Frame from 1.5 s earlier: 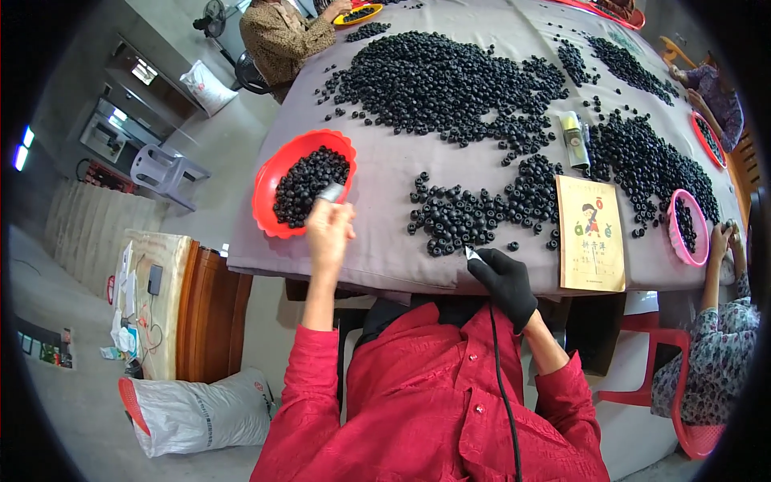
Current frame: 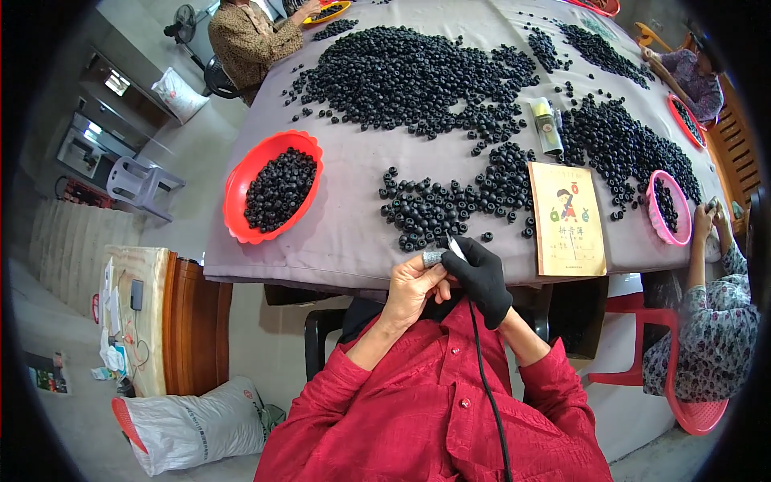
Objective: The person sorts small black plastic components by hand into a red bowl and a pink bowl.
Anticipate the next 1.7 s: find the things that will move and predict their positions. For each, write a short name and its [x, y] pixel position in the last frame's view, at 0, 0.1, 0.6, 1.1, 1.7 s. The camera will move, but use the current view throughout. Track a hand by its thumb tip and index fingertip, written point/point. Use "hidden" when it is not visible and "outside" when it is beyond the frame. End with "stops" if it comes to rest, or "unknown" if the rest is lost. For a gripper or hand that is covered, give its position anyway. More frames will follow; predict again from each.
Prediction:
corded handheld tool with silver tip: [457, 249] [455, 249] [439, 262] stops
left hand: [442, 267]/[450, 261] [444, 269]/[450, 264] [419, 257]/[423, 252] stops
right hand: [448, 255]/[446, 247] [447, 255]/[445, 248] [445, 270]/[437, 252] [437, 277]/[428, 259] [438, 276]/[428, 262]

